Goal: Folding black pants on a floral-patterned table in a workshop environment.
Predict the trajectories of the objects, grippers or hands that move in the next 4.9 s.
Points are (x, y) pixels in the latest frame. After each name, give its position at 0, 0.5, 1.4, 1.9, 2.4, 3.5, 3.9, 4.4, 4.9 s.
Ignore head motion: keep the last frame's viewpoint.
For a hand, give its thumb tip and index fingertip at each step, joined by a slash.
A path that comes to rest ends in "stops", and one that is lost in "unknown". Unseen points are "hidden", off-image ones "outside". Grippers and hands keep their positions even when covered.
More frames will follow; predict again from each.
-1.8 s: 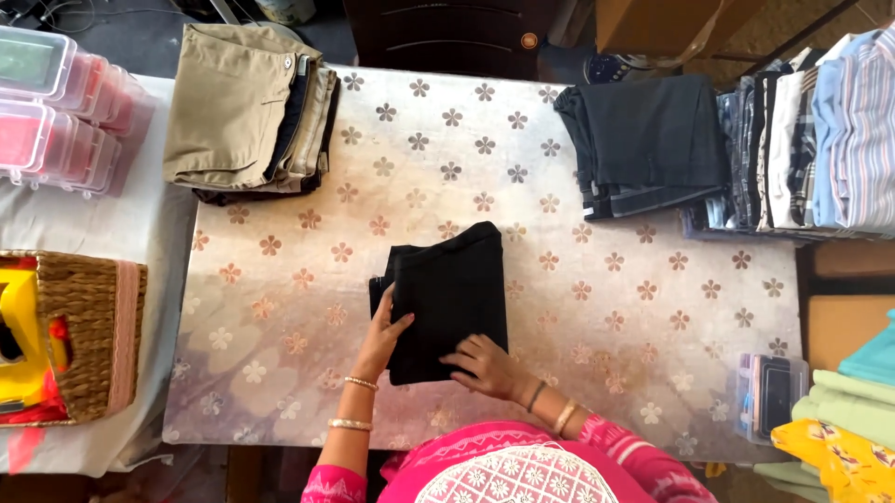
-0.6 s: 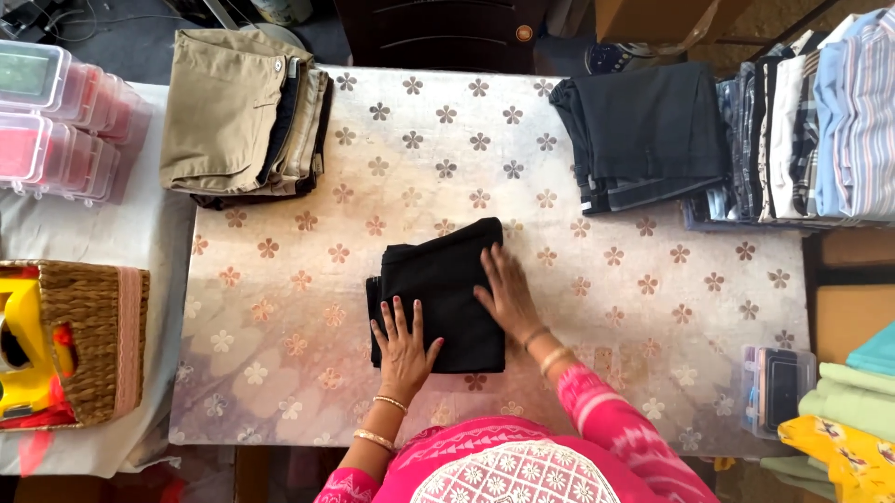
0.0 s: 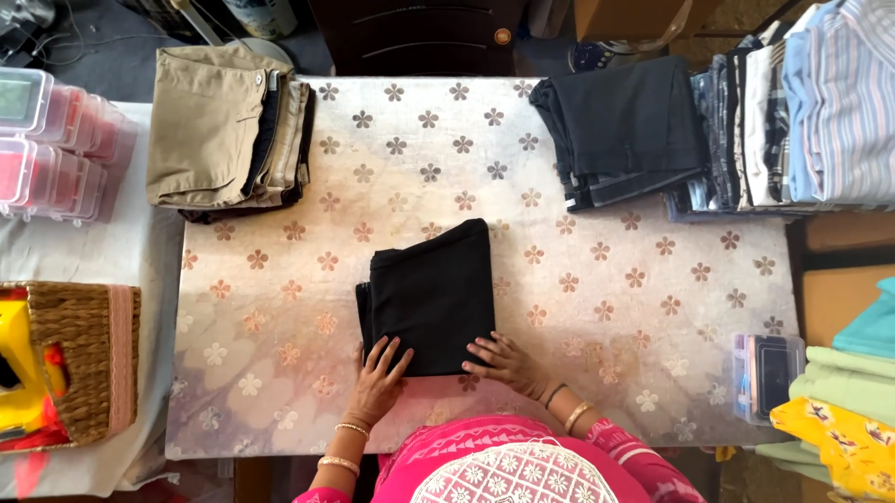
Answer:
folded black pants: (432, 300) (433, 300) (429, 303) (456, 364) (459, 291) (458, 288) stops
left hand: (403, 381)/(410, 350) (425, 377)/(411, 349) (408, 373)/(398, 345) (381, 343)/(379, 305) (450, 290)/(429, 262) (419, 244)/(417, 241) (281, 306)/(282, 306) (413, 302)/(391, 274) (432, 254)/(408, 218)
right hand: (486, 369)/(464, 362) (480, 356)/(465, 338) (472, 349)/(450, 340) (517, 301)/(520, 277) (492, 281)/(500, 253) (485, 291)/(501, 254) (485, 290)/(501, 253) (483, 290)/(499, 254) (497, 302)/(518, 269)

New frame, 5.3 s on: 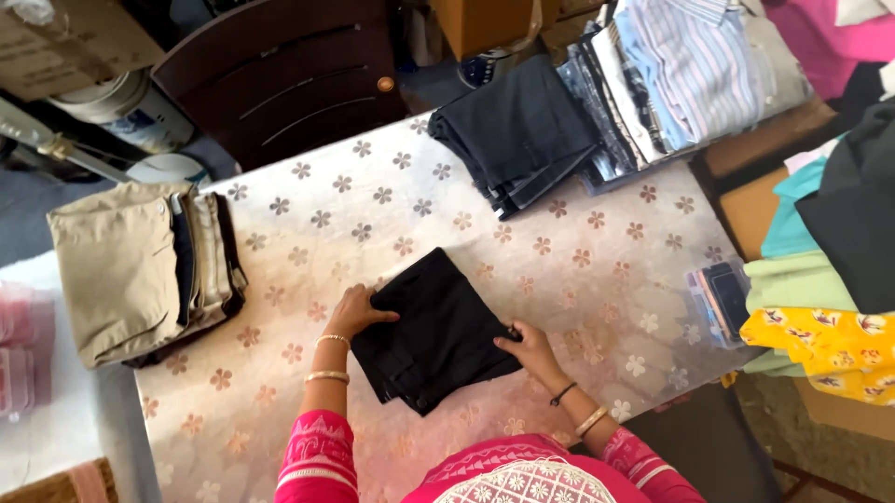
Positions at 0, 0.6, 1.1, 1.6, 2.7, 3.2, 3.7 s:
folded black pants: (432, 330) (474, 309) (485, 315) (579, 153) (573, 103) (557, 112) (541, 110)
left hand: (396, 317)/(374, 298) (416, 320)/(400, 319) (427, 335)/(415, 311) (499, 218)/(473, 195) (479, 158)/(448, 169) (472, 143)/(456, 127) (441, 143)/(446, 141)
right hand: (497, 338)/(504, 325) (508, 310)/(530, 293) (488, 343)/(517, 299) (563, 187)/(574, 129) (574, 163)/(604, 144) (549, 173)/(556, 165) (532, 177)/(534, 169)

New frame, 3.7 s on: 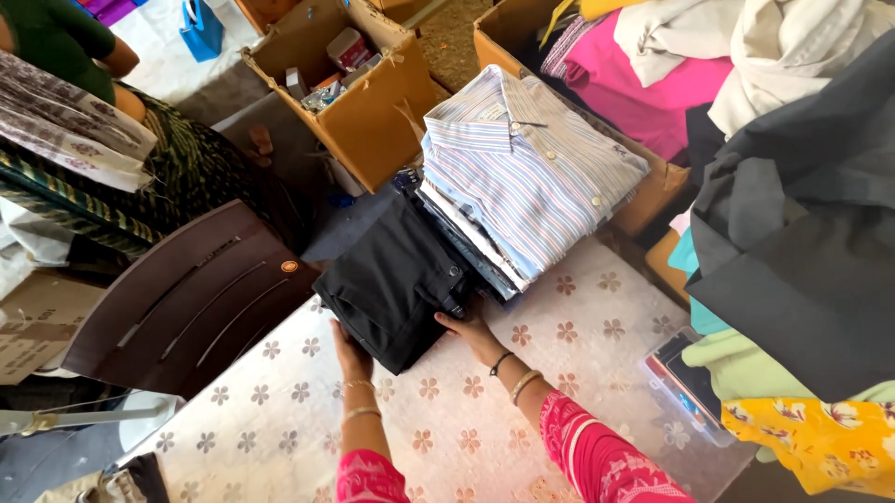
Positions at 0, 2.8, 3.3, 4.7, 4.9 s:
left hand: (341, 317)/(354, 303) outside outside outside outside
right hand: (436, 319)/(447, 298) outside (577, 470)/(596, 424) (505, 452)/(515, 402) (529, 399)/(548, 365)

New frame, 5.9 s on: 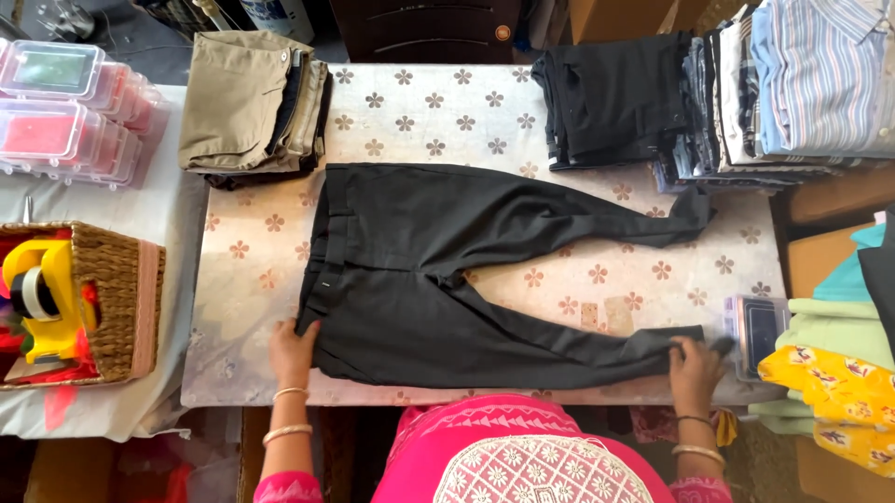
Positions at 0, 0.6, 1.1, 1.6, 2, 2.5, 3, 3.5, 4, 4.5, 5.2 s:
charcoal black trousers: (450, 268) (416, 293) (437, 289) (430, 286) (438, 281) (438, 280) (443, 271) (440, 277) (442, 270) (439, 290) (452, 269)
left hand: (314, 323)/(294, 325) (302, 333)/(301, 324) (421, 307)/(408, 301) (360, 291)/(353, 287) (344, 289)/(347, 268) (344, 281)/(353, 272) (334, 272)/(340, 257) (337, 279)/(346, 269) (314, 277)/(325, 269) (359, 307)/(350, 292) (324, 297)/(327, 290)
right hand: (669, 351)/(673, 342) (637, 358)/(653, 342) (648, 334)/(668, 316) (614, 259)/(635, 246) (668, 193)/(669, 212) (600, 237)/(611, 231) (650, 178)/(665, 166) (601, 295)/(603, 278) (633, 288)/(643, 280) (659, 308)/(653, 282) (627, 331)/(636, 313)

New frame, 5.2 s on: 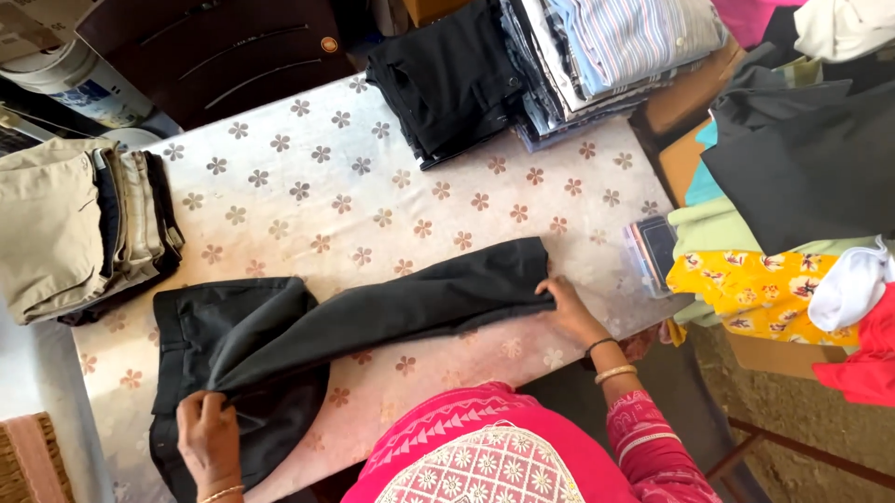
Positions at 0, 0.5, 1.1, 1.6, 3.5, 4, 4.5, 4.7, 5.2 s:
charcoal black trousers: (350, 319) (360, 317) (357, 321) (349, 327) (352, 202) (397, 272) (366, 285) (358, 289) (349, 331)
left hand: (221, 406)/(220, 399) (218, 407)/(221, 400) (220, 404)/(222, 394) (219, 394)/(200, 390) (145, 354)/(138, 346) (279, 381)/(252, 379) (199, 350)/(202, 364) (210, 339)/(183, 359) (198, 420)/(159, 451)
right hand: (543, 305)/(544, 287) (551, 287)/(553, 281) (527, 324)/(524, 306) (533, 315)/(525, 300) unknown

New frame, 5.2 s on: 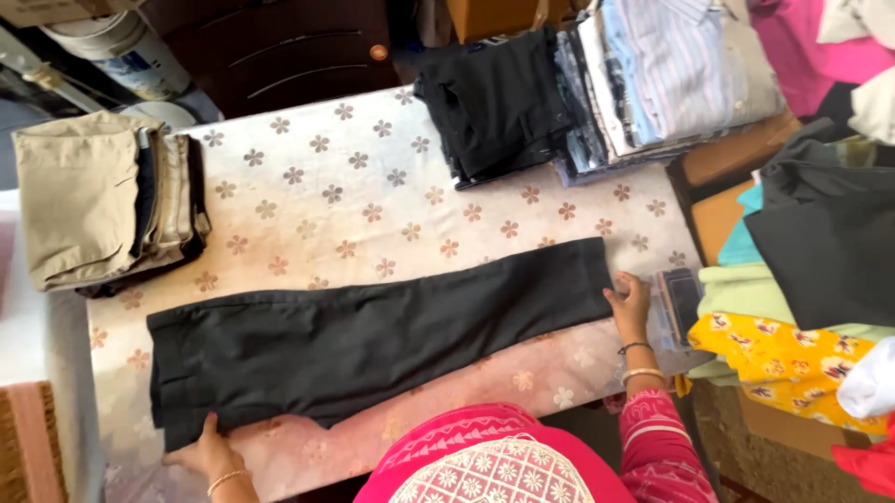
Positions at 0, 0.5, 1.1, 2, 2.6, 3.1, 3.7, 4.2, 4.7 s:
charcoal black trousers: (375, 342) (393, 339) (393, 332) (385, 324) (379, 333) (385, 328) stops
left hand: (211, 412)/(168, 437) (244, 326)/(237, 283) (226, 330)/(218, 308) (401, 311)/(372, 280) (346, 323)/(310, 298) (362, 356)/(336, 328) (337, 422)/(323, 405) (348, 404)/(340, 402) (362, 382)/(343, 350)
right hand: (602, 288)/(616, 270) (577, 260)/(598, 251) (595, 249)/(604, 240) (546, 268)/(541, 249) (564, 260)/(590, 235) (567, 302)/(586, 278) (541, 329)/(548, 305) (530, 334)/(534, 308) (531, 336)/(534, 310)

